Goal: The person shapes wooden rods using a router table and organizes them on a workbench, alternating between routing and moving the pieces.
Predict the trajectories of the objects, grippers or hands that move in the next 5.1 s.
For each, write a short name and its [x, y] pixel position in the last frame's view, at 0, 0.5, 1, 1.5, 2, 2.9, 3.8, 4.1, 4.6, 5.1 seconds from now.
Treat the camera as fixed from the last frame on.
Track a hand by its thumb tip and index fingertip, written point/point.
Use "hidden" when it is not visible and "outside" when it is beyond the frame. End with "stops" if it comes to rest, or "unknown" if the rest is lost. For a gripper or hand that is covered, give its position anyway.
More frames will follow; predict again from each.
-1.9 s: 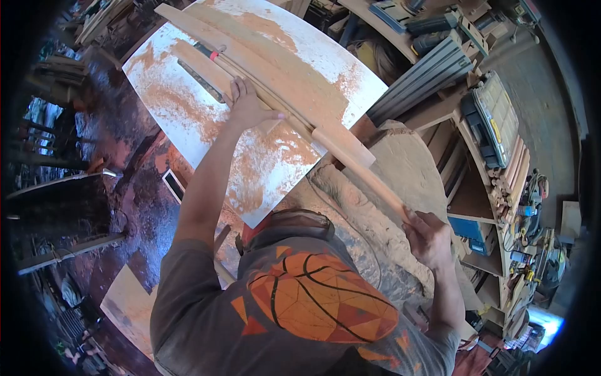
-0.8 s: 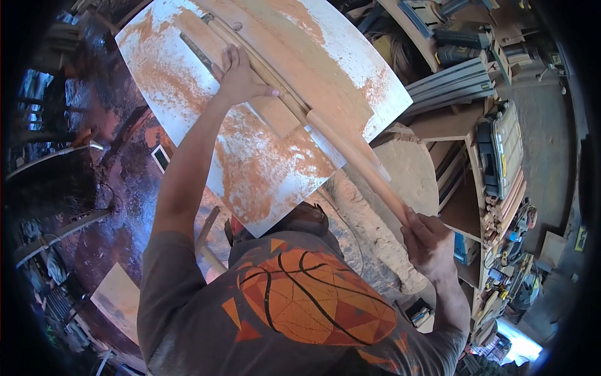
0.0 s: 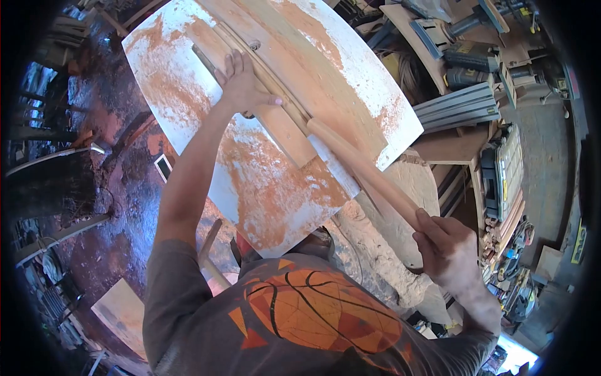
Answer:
pale yellowish wooden rod: [268, 77] [258, 67] [249, 58] [239, 47] [230, 38] [215, 25] outside [177, 2] [113, 43] [342, 159]
pinkish wooden rod: [371, 175] [355, 151] [345, 135] [330, 118] [310, 97] [284, 71] outside [381, 44] [444, 161] [446, 231]
right hand: [420, 237]/[422, 212] [412, 216]/[411, 187] [402, 198]/[399, 166] [390, 181]/[385, 150] [367, 163]/[364, 132] [332, 126]/[331, 97] [282, 6]/outside [408, 108]/[424, 90] [442, 226]/[451, 211] [430, 286]/[440, 272]

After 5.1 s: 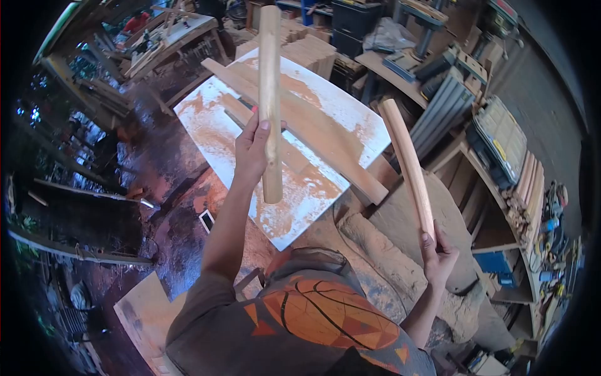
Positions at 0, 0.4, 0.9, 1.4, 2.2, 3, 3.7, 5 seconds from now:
pale yellowish wooden rod: [270, 105] [353, 112] [318, 168] [320, 164] [315, 159] [307, 151] hidden [290, 137]
pinkish wooden rod: [413, 174] [428, 192] [432, 217] [393, 231] [400, 228] [402, 217] [388, 206] [368, 180]
left hand: [263, 119]/[266, 106] [335, 162]/[330, 133] [304, 160]/[312, 150] [320, 173]/[313, 148] [324, 172]/[293, 142] [315, 164]/[286, 134] unknown
right hand: [425, 235]/[434, 221] [431, 259]/[440, 248] [429, 271]/[439, 262] [415, 284]/[422, 269] [432, 268]/[433, 251] [436, 261]/[437, 242] [429, 242]/[423, 224] [417, 212]/[405, 192]

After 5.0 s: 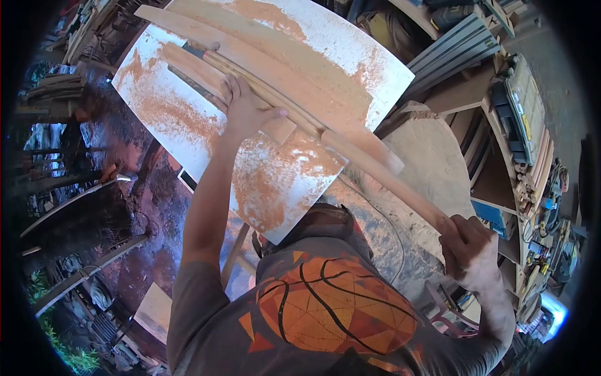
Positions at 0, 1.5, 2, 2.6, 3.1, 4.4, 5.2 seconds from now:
pale yellowish wooden rod: [263, 92] hidden hidden hidden [205, 55] [192, 45] [180, 39]
pinkish wooden rod: [393, 183] [338, 133] [313, 112] [284, 92] [268, 83] [225, 68] [207, 60]
right hand: [450, 243]/[444, 221] [414, 198]/[399, 164] [391, 173]/[371, 136] [360, 141]/[336, 107] [341, 121]/[313, 92] [279, 86]/[256, 66] [253, 80]/[239, 61]

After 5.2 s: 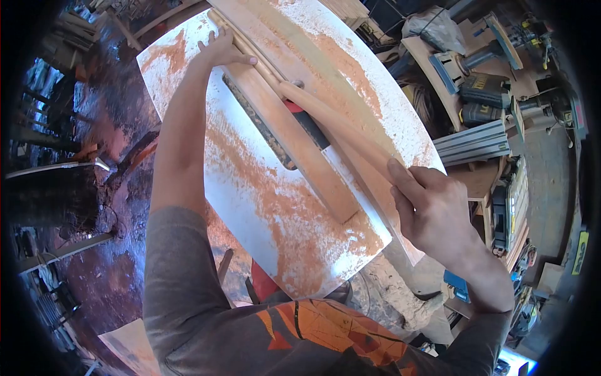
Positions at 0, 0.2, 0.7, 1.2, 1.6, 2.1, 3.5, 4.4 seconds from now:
pale yellowish wooden rod: [244, 47] [240, 43] [213, 17] [196, 16] [119, 156] outside [454, 337] outside
pinkish wooden rod: [346, 132] [329, 111] [307, 17] [467, 210] [483, 231] [421, 311] [451, 326] [412, 375]
right hand: [403, 194]/[396, 166] [387, 171]/[380, 143] [354, 52]/[346, 30] [463, 275]/[475, 260] [463, 296]/[474, 276] [413, 346]/[425, 324] [418, 341]/[421, 338] [373, 374]/[374, 374]

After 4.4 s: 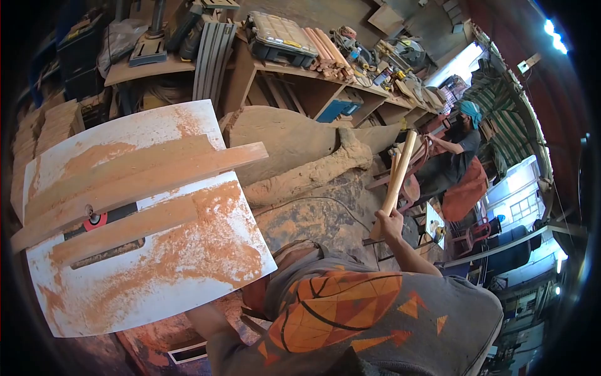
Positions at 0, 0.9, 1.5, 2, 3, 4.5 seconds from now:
pale yellowish wooden rod: [397, 179] [383, 177] [370, 161] [375, 117] [330, 44] hidden
pinkish wooden rod: [393, 174] [379, 178] [382, 145] [384, 123] [342, 43] [208, 314]
left hand: [164, 265]/[166, 262] [176, 282]/[176, 279] [174, 288]/[174, 287] [172, 307]/[169, 309] [298, 307]/[287, 314] [373, 342]/[380, 358]
right hand: [379, 212]/[381, 211] [374, 212]/[375, 207] [363, 204]/[366, 200] [369, 144]/[376, 145] [332, 52]/[334, 50] [272, 280]/[245, 274]

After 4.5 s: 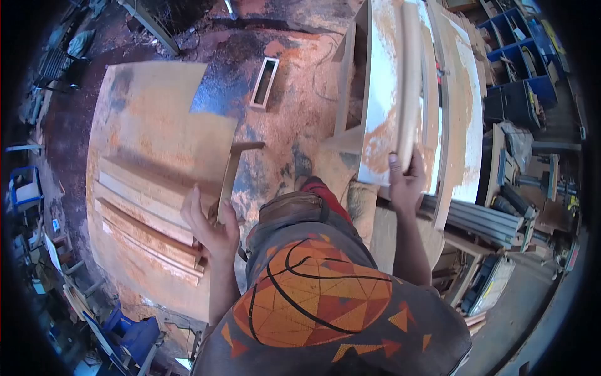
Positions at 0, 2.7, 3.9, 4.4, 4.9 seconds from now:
pinkish wooden rod: [409, 89] hidden [172, 68] [349, 136] [481, 184]
left hand: [224, 202]/[199, 188] [164, 83]/[151, 94] [183, 75]/[180, 81] [301, 189]/[289, 166] [290, 263]/[287, 258]
right hand: [394, 156]/[407, 140] [273, 96]/[275, 102] [246, 77]/[239, 83] [351, 216]/[345, 199] [461, 211]/[461, 207]

